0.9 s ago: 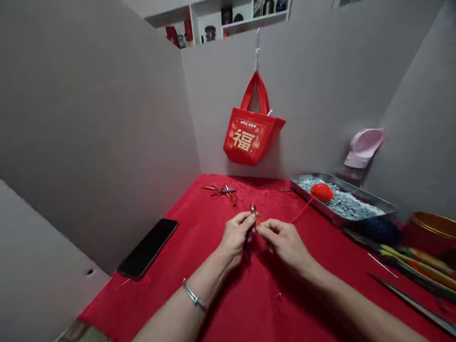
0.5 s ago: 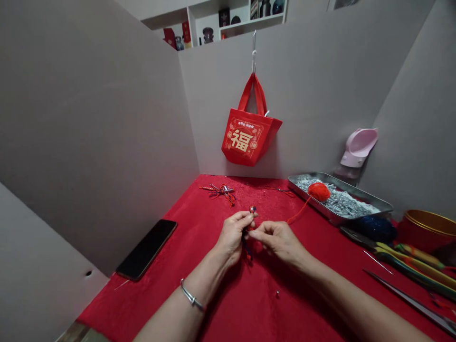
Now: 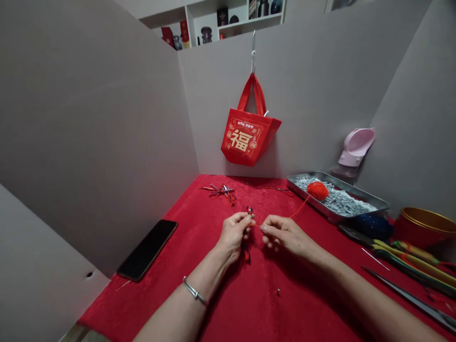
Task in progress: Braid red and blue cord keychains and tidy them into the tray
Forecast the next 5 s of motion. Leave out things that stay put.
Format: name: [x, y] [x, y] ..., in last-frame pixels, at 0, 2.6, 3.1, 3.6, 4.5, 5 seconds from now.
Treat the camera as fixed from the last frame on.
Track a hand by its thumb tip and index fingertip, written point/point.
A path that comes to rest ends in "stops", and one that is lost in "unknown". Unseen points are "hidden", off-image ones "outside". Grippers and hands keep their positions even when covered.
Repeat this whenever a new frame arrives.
red and blue beaded cord keychain: [248, 231] [259, 236] [261, 237] [263, 238] [262, 239] [269, 236]
gold-handled scissors: [430, 312] hidden hidden [298, 288] [369, 295] [401, 298]
left hand: [255, 216]/[254, 217] [262, 216]/[263, 219] [264, 219]/[265, 220] [266, 221]/[268, 223] [267, 221]/[269, 223] [273, 226]/[273, 228]

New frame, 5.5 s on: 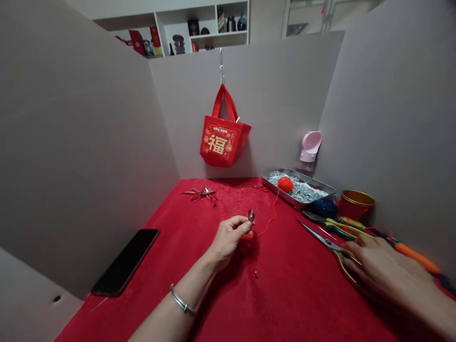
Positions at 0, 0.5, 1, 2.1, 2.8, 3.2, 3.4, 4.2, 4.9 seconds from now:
red and blue beaded cord keychain: [250, 231] [241, 228] [247, 231] [244, 229] [246, 230] [246, 229] [246, 229] [249, 226] [250, 228]
left hand: [253, 222]/[255, 225] [244, 216]/[247, 217] [247, 220]/[251, 220] [245, 219]/[249, 220] [247, 218]/[249, 226] [248, 219]/[251, 226] [248, 220]/[251, 227] [251, 223]/[256, 224] [250, 223]/[253, 227]
right hand: [337, 251]/[339, 251] [249, 223]/[247, 231] [255, 221]/[254, 225] [250, 228]/[249, 231] [253, 226]/[254, 222] [254, 232]/[249, 229] [254, 231]/[251, 229] [253, 226]/[259, 236] [259, 226]/[259, 228]

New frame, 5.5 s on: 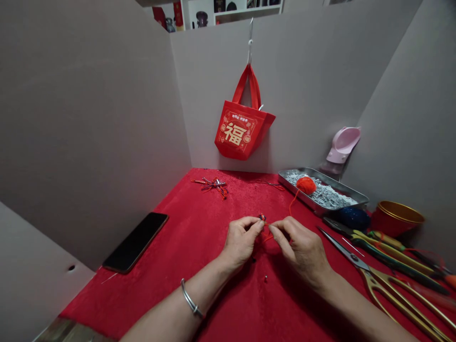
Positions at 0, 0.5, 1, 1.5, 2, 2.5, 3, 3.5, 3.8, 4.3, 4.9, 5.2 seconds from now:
red and blue beaded cord keychain: [263, 229] [260, 226] [261, 224] [273, 236] [275, 238] [279, 248] [282, 251] [283, 254] [282, 252] [284, 253] [286, 253] [274, 241]
left hand: [265, 222]/[268, 225] [266, 220]/[267, 222] [266, 221]/[266, 224] [276, 231]/[280, 237] [279, 236]/[284, 245] [282, 237]/[283, 244] [289, 244]/[289, 248] [289, 249]/[288, 249] [285, 250]/[287, 246] [287, 256]/[291, 254] [284, 258]/[291, 256] [272, 242]/[277, 240]
right hand: [272, 229]/[272, 232] [265, 235]/[262, 233] [263, 240]/[258, 236] [285, 213]/[278, 236] [282, 219]/[288, 231] [288, 213]/[291, 215] [296, 206]/[300, 210] [303, 202]/[308, 205] [302, 202]/[307, 205] [300, 201]/[306, 205] [302, 197]/[308, 203] [312, 196]/[313, 200]

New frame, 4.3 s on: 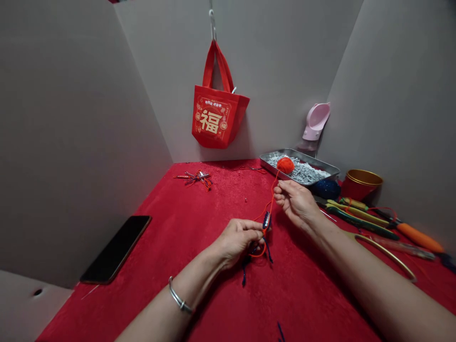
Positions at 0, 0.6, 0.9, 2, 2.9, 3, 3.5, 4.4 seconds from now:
red and blue beaded cord keychain: [264, 234] [266, 233] [253, 224] [259, 215] [252, 215] [249, 219] [247, 218] [238, 211]
left hand: [266, 236]/[270, 234] [264, 239]/[271, 235] [252, 225]/[257, 223] [259, 215]/[256, 226] [253, 216]/[258, 223] [250, 214]/[255, 220] [250, 213]/[254, 220] [235, 201]/[240, 200]
right hand: [276, 182]/[281, 185] [277, 178]/[283, 183] [283, 175]/[286, 179] [268, 191]/[261, 198] [266, 198]/[264, 196] [270, 216]/[272, 214] [249, 193]/[254, 200] [267, 204]/[266, 198]

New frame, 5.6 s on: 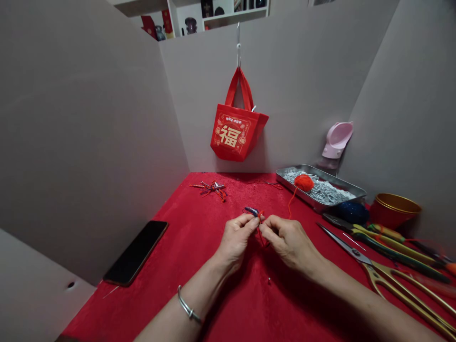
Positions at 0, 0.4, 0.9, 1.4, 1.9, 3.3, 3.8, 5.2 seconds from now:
red and blue beaded cord keychain: [257, 218] [256, 218] [257, 216] [257, 224] [263, 228] [266, 229] [265, 229] [285, 226]
left hand: [261, 218]/[266, 220] [262, 219]/[265, 221] [262, 219]/[264, 223] [259, 220]/[261, 223] [266, 225]/[268, 235] [265, 232]/[276, 236] [263, 225]/[267, 235] [286, 233]/[280, 235]
right hand: [262, 224]/[268, 238] [260, 226]/[265, 241] [260, 228]/[263, 241] [272, 224]/[271, 225] [275, 219]/[271, 220] [273, 227]/[274, 232] [274, 230]/[273, 234] [296, 210]/[292, 213]

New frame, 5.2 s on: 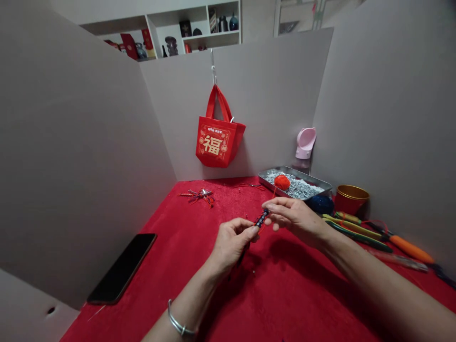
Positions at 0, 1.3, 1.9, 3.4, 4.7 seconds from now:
red and blue beaded cord keychain: [260, 221] [253, 236] [248, 238] [250, 234] [257, 235]
left hand: [260, 227]/[258, 230] [251, 221]/[256, 223] [244, 219]/[245, 225] [242, 221]/[242, 221] [240, 211]/[242, 213]
right hand: [267, 206]/[265, 209] [252, 210]/[253, 221] [246, 226]/[244, 225] [250, 226]/[251, 219] [251, 215]/[251, 211]

